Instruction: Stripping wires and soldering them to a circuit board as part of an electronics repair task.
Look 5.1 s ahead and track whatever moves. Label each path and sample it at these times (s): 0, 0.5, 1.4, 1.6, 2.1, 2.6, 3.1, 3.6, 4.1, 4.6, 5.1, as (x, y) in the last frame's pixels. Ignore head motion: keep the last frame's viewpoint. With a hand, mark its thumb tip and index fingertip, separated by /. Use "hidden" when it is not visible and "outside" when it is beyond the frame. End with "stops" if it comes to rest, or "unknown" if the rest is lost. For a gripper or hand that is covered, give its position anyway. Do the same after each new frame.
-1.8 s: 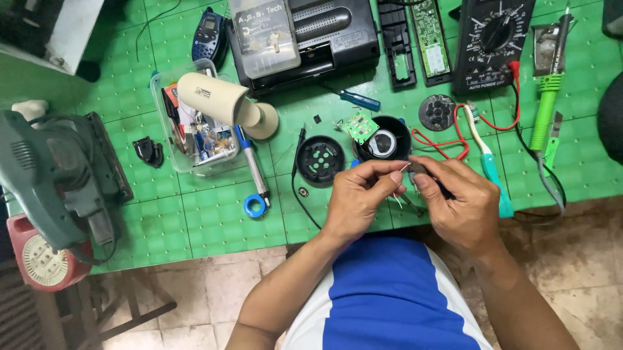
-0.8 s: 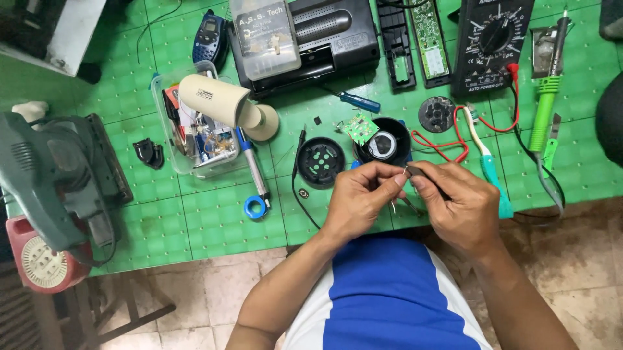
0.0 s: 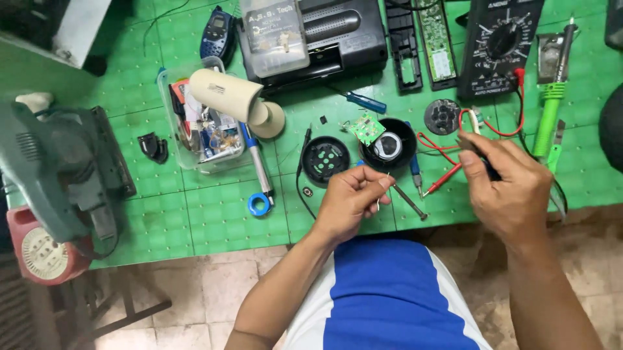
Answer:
blue-handled wire cutters: (482, 160) (459, 182) (431, 185) (429, 184) (426, 185) (423, 183) (468, 163) (462, 169) (467, 170) (473, 170) (482, 172)
thin white wire: (381, 192) (382, 191) (396, 190) (396, 189) (395, 192) (394, 191) (377, 189) (380, 185) (394, 194) (397, 187) (393, 197)
left hand: (389, 180)/(389, 184) (391, 176)/(396, 179) (403, 178)/(404, 172) (402, 178)/(404, 171) (402, 182)/(404, 176) (401, 182)/(402, 178) (386, 178)/(385, 186) (389, 175)/(388, 183) (397, 188)/(394, 195) (394, 183)/(398, 178) (402, 194)/(409, 183)
right hand: (465, 149)/(464, 133) (440, 179)/(444, 163) (413, 175)/(409, 166) (413, 176)/(409, 167) (412, 176)/(410, 168) (412, 173)/(410, 167) (452, 160)/(458, 141) (450, 158)/(462, 149) (402, 182)/(406, 178) (411, 177)/(415, 180) (414, 178)/(414, 181)

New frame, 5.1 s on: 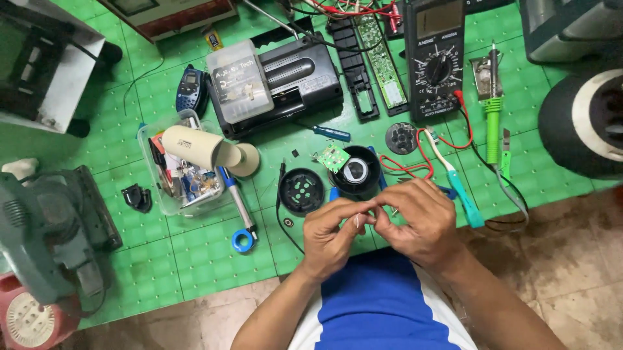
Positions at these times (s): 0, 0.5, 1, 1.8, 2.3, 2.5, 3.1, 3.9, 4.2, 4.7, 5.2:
thin white wire: (358, 219) (368, 212) (366, 218) (338, 183) (361, 191) (364, 195) (369, 210) (361, 196) (361, 199) (364, 204) (364, 205)
left hand: (367, 215)/(372, 204) (359, 216)/(358, 240) (358, 233)/(357, 249) (323, 185)/(321, 203) (343, 193)/(338, 208) (348, 192)/(343, 212) (356, 210)/(353, 232) (344, 197)/(339, 212) (346, 198)/(343, 213) (362, 211)/(356, 230) (363, 221)/(358, 235)
right hand: (373, 199)/(374, 202) (376, 201)/(378, 203) (372, 203)/(373, 205) (408, 201)/(409, 203) (385, 188)/(383, 180) (375, 185)/(375, 184) (389, 181)/(388, 181) (373, 194)/(371, 186) (372, 191)/(371, 190) stops

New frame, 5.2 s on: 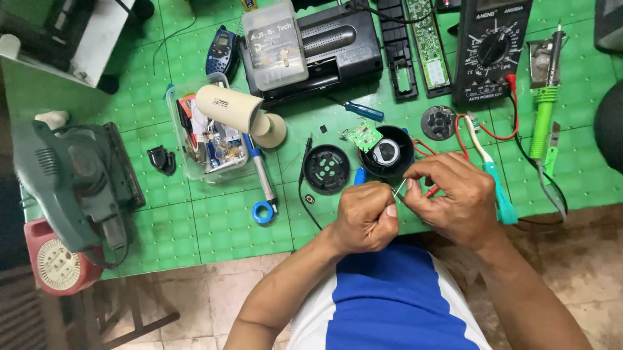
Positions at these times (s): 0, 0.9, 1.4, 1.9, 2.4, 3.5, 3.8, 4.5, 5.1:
blue-handled wire cutters: (455, 176) (455, 176) (455, 176) (455, 176) (455, 176) (466, 166) (464, 164) (416, 175) (415, 170)
thin white wire: (398, 188) (400, 185) (393, 195) (392, 197) (392, 186) (400, 181) (395, 174) (395, 166) (398, 170)
left hand: (396, 204)/(388, 218) (381, 178)/(397, 200) (389, 196)/(387, 221) (383, 199)/(379, 221) (374, 181)/(376, 204) (395, 187)/(397, 185) (393, 178)/(396, 179) (390, 166)/(394, 162) (397, 170)/(400, 164)
right hand: (408, 172)/(406, 177) (406, 178)/(406, 181) (398, 189)/(399, 194) (400, 187)/(399, 193) (409, 182)/(406, 186) (451, 176)/(458, 159) (457, 174)/(462, 163) (405, 177)/(406, 162) (405, 175)/(406, 162)

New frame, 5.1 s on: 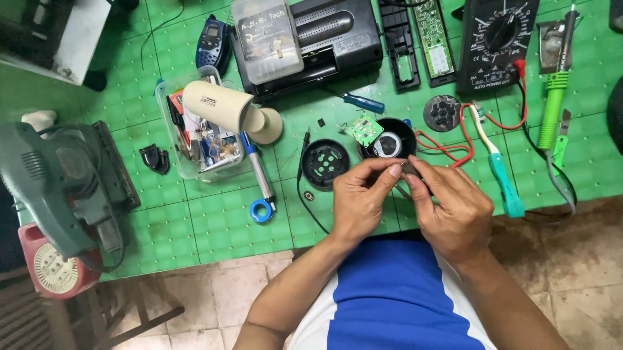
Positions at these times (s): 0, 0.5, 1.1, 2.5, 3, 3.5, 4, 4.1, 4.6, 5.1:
blue-handled wire cutters: (421, 178) (422, 179) (421, 179) (419, 181) (435, 176) (424, 180) (425, 182) (425, 183) (425, 183) (464, 171)
thin white wire: (400, 165) (401, 166) (400, 170) (385, 179) (398, 167) (389, 177) (392, 181) (392, 182) (389, 182) (385, 186)
left hand: (399, 166)/(401, 159) (400, 167)/(402, 162) (399, 170)/(402, 169) (398, 176)/(401, 175) (397, 169)/(398, 174) (399, 173)/(403, 171) (403, 177)/(407, 175) (404, 177)/(407, 175) (402, 179)/(406, 178) (401, 182)/(401, 189)
right hand: (407, 172)/(408, 158) (410, 172)/(411, 161) (411, 174)/(411, 163) (409, 172)/(407, 164) (426, 173)/(422, 158) (414, 177)/(409, 164) (416, 177)/(410, 169) (416, 177)/(409, 169) (416, 177)/(410, 169) (453, 164)/(450, 148)

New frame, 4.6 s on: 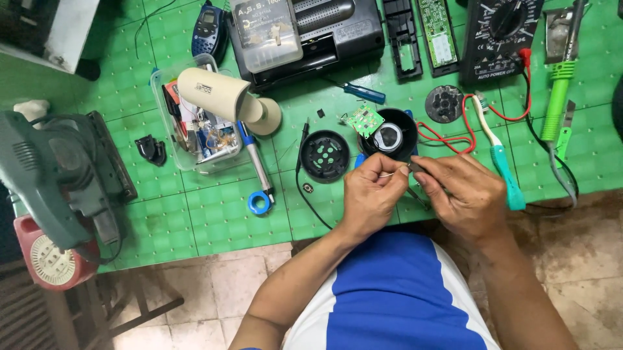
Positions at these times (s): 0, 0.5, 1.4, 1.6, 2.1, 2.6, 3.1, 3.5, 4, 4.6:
blue-handled wire cutters: (426, 175) (467, 163) (435, 188) (432, 186) (448, 189) (436, 189) (434, 192) (434, 193) (438, 201) (434, 193)
thin white wire: (389, 174) (385, 178) (399, 180) (409, 179) (410, 176) (413, 181) (402, 186) (410, 183) (404, 189) (417, 182)
left hand: (403, 171)/(407, 170) (402, 174)/(402, 182) (411, 178)/(412, 178) (408, 181)/(398, 197) (404, 181)/(410, 194) (406, 185)/(398, 200) (408, 185)/(416, 174) (403, 192)/(406, 194) (414, 186)/(417, 183) (406, 196)/(418, 185)
right hand: (417, 169)/(411, 161) (455, 156)/(452, 139) (418, 174)/(422, 169) (417, 183)/(422, 170) (433, 175)/(433, 174) (430, 181)/(421, 171) (411, 184)/(423, 174) (415, 180)/(425, 175) (417, 194)/(428, 178) (418, 187)/(428, 179)

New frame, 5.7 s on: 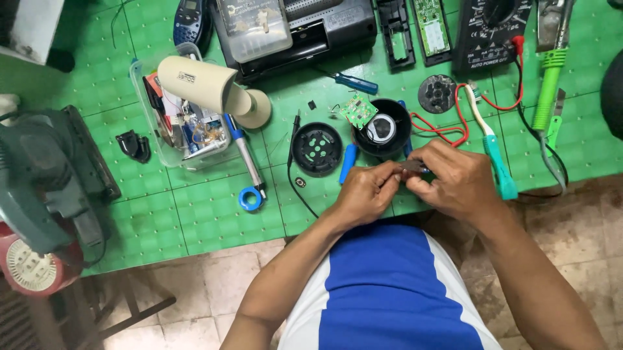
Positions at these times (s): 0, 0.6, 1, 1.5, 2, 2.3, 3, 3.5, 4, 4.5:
blue-handled wire cutters: (419, 168) (416, 167) (477, 135) (474, 161) (473, 152) (473, 131) (492, 130) stops
thin white wire: (402, 172) (400, 169) (402, 176) (404, 162) (402, 147) (401, 143) (431, 162) (441, 155) (439, 166) (429, 166)
left hand: (397, 177)/(408, 174) (398, 175)/(404, 176) (395, 179)/(404, 180) (400, 165)/(411, 174) (399, 148)/(412, 161) (398, 143)/(411, 156) (424, 162)/(428, 170) (412, 160)/(420, 155) (424, 152)/(424, 150) (424, 148)/(424, 144)
right hand: (410, 167)/(410, 160) (410, 164)/(411, 159) (469, 132)/(465, 129) (465, 160)/(459, 151) (460, 152)/(461, 147) (468, 137)/(468, 115) (434, 160)/(435, 151) (462, 169)/(468, 173) (457, 178)/(457, 178) (436, 180)/(440, 178)

